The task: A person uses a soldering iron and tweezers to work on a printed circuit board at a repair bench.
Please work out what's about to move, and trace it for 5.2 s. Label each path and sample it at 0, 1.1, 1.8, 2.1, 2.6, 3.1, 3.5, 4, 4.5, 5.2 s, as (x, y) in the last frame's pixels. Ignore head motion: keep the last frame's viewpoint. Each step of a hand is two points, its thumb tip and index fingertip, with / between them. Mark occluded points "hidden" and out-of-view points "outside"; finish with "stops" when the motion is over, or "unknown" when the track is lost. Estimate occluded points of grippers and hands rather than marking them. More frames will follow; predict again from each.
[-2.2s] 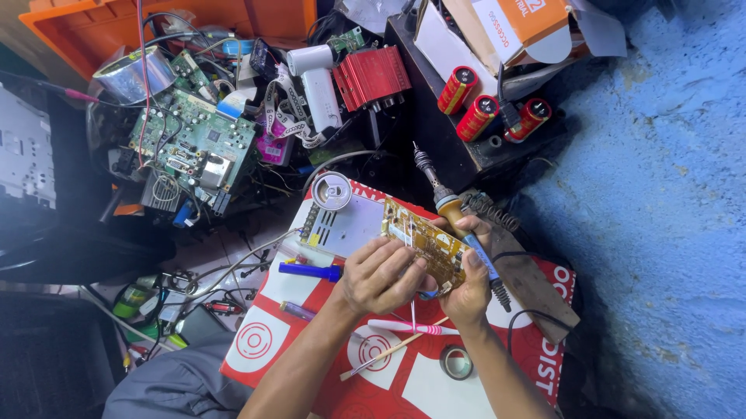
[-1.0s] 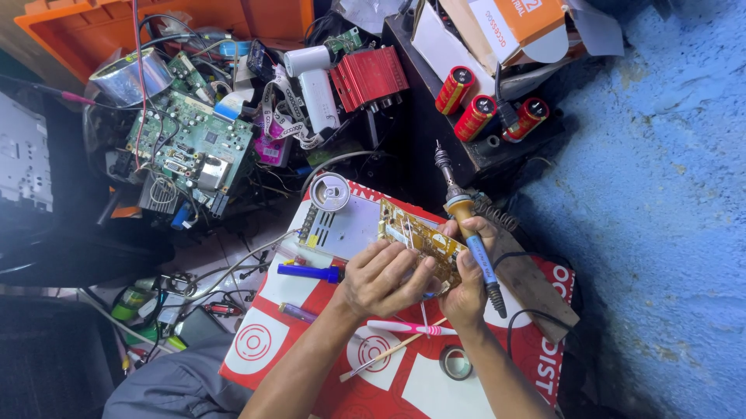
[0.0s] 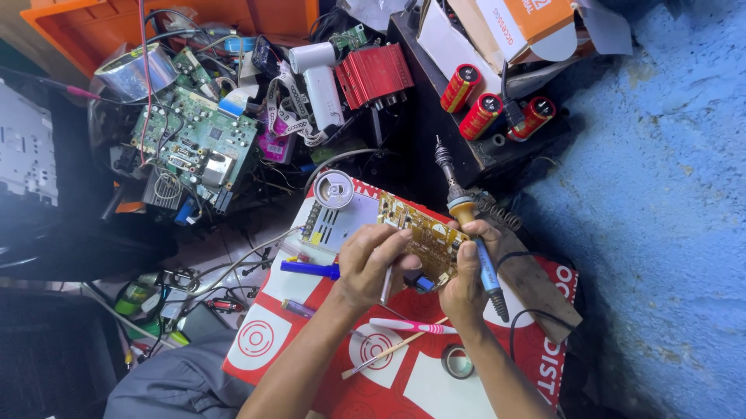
soldering iron with blue and yellow handle: (467, 220) (477, 220) (471, 222) (470, 222) (469, 222) (478, 226) (485, 221) (474, 219) stops
metal tweezers: (387, 280) (363, 212) (366, 216) (365, 218) (368, 218) (369, 219) (316, 210) (315, 202) stops
left hand: (419, 261)/(411, 231) (381, 204)/(372, 199) (391, 220)/(378, 207) (390, 222)/(376, 207) (396, 223)/(383, 206) (396, 221)/(390, 209) (314, 204)/(329, 201) (303, 189)/(323, 190) (315, 188)/(329, 190) (320, 188)/(332, 193)
right hand: (472, 244)/(467, 232) (473, 237)/(476, 234) (469, 242)/(470, 238) (470, 242)/(470, 238) (469, 243)/(469, 237) (473, 249)/(477, 246) (484, 235)/(487, 234) (483, 225)/(481, 222) stops

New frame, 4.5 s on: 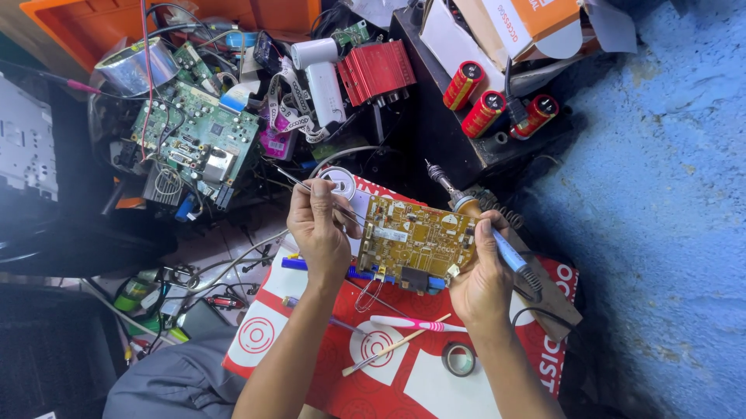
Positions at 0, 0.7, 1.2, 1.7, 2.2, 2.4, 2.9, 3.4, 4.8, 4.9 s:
metal tweezers: (317, 196) (321, 197) (318, 198) (318, 197) (319, 200) (321, 203) (361, 232) (362, 233) (372, 232) (375, 233)
left hand: (316, 185)/(331, 187) (322, 185)/(333, 190) (307, 185)/(324, 186) (310, 184)/(325, 184) (314, 186)/(329, 188) (328, 196)/(334, 198) (391, 232)/(380, 230) (391, 234)/(377, 223) (404, 235)/(388, 217) (406, 237)/(390, 217)
right hand: (490, 222)/(486, 220) (488, 222)/(486, 220) (488, 221)/(486, 219) (486, 221)/(485, 219) (486, 222)/(483, 220) (486, 222)/(486, 220) (483, 230)/(484, 225) (472, 239)/(474, 234) (457, 245)/(466, 241) (456, 246)/(465, 241)

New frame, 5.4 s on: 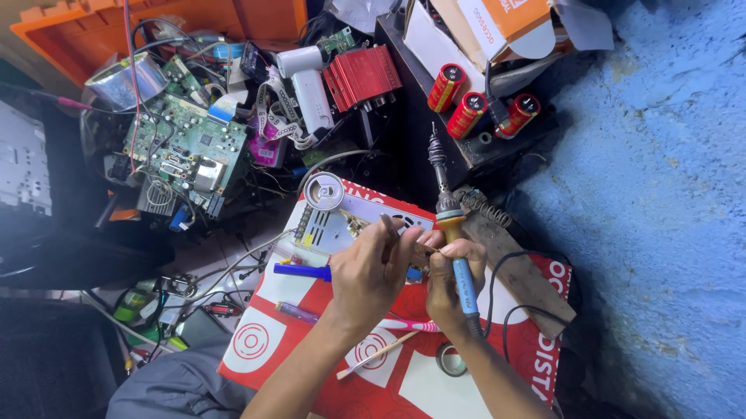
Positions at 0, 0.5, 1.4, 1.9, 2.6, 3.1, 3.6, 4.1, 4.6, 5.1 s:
printed circuit board, brown on one side and green on the other: (406, 247) (416, 257) (358, 255) (366, 257) (404, 217) (414, 199) (432, 191) (440, 199) stops
soldering iron with blue and yellow handle: (453, 230) (451, 233) (384, 257) (402, 238) (466, 229) (469, 212) (500, 202) (509, 209) (497, 209) (499, 213)
metal tweezers: (388, 229) (389, 227) (298, 270) (298, 268) (311, 226) (337, 217) (346, 227) (355, 238) stops
left hand: (416, 232)/(404, 222) (416, 231)/(402, 238) (333, 260)/(327, 256) (335, 259)/(330, 256) (356, 222)/(349, 218) (372, 210)/(369, 211) (394, 215)/(389, 217) (398, 235)/(394, 226) stops
right hand: (433, 249)/(441, 253) (433, 254)/(439, 257) (345, 312)/(374, 283) (371, 265)/(386, 252) (415, 260)/(446, 258) (428, 240)/(453, 242) (481, 245)/(489, 233) (501, 259)/(503, 239) (519, 267)/(500, 229) (523, 269)/(502, 229)

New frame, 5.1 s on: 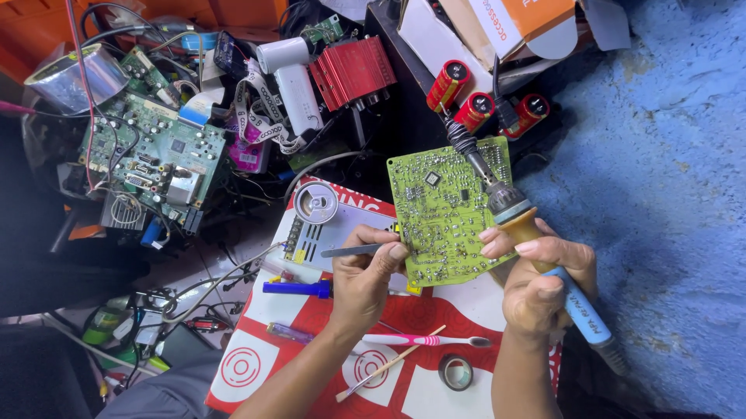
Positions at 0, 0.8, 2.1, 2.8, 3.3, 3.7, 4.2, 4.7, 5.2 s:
printed circuit board, brown on one side and green on the other: (451, 212) (403, 224) (381, 247) stops
soldering iron with blue and yellow handle: (521, 228) (477, 217) (479, 298) (473, 312) (461, 342) (443, 356) stops
metal tweezers: (358, 250) (318, 255) (302, 270) stops
left hand: (402, 246)/(396, 237) (359, 243)/(350, 240) (339, 264)/(336, 267) stops
right hand: (552, 292)/(522, 244) (513, 257)/(481, 232) (482, 312)/(491, 302) (482, 317)/(483, 310) (450, 346)/(465, 340) (434, 360)/(447, 359) (435, 362)/(446, 361) (434, 359)/(449, 359) (428, 361)/(439, 360)

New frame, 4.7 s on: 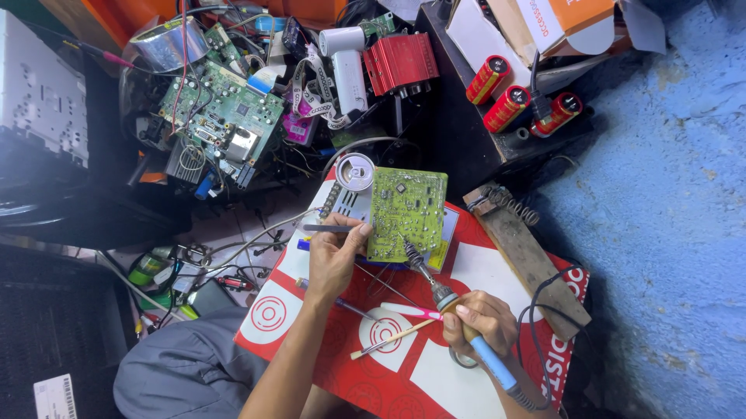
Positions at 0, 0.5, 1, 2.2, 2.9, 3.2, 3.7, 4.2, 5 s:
soldering iron with blue and yellow handle: (455, 312) (451, 315) (449, 313) (448, 307) (451, 304) (461, 299) (480, 284) (454, 303) (450, 305)
right hand: (447, 316)/(461, 317) (442, 317)/(452, 316) (438, 318)/(451, 315) (438, 310)/(450, 312) (446, 308)/(458, 312) (460, 301)/(469, 304) (481, 281)/(484, 285) (447, 306)/(460, 308) (439, 309)/(451, 309)

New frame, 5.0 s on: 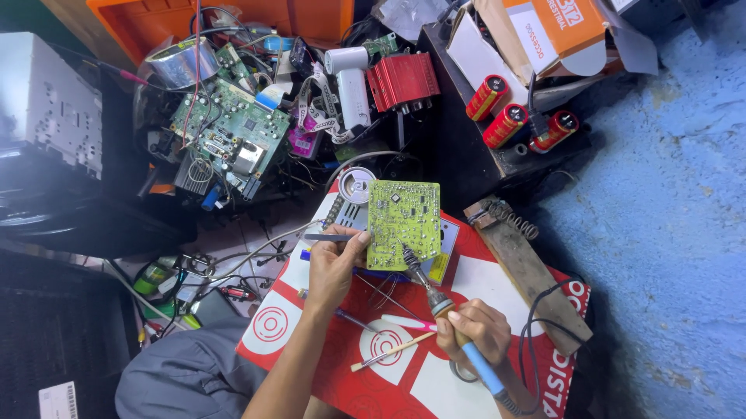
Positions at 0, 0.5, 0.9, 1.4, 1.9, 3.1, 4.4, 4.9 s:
soldering iron with blue and yellow handle: (449, 317) (451, 317) (452, 317) (456, 312) (460, 303) (496, 265) (488, 249) (489, 249)
right hand: (438, 321)/(450, 321) (444, 322)/(455, 323) (444, 321)/(455, 322) (450, 314)/(462, 320) (453, 303)/(458, 304) (503, 257)/(492, 253) (497, 238)/(484, 245) (498, 238)/(485, 245)

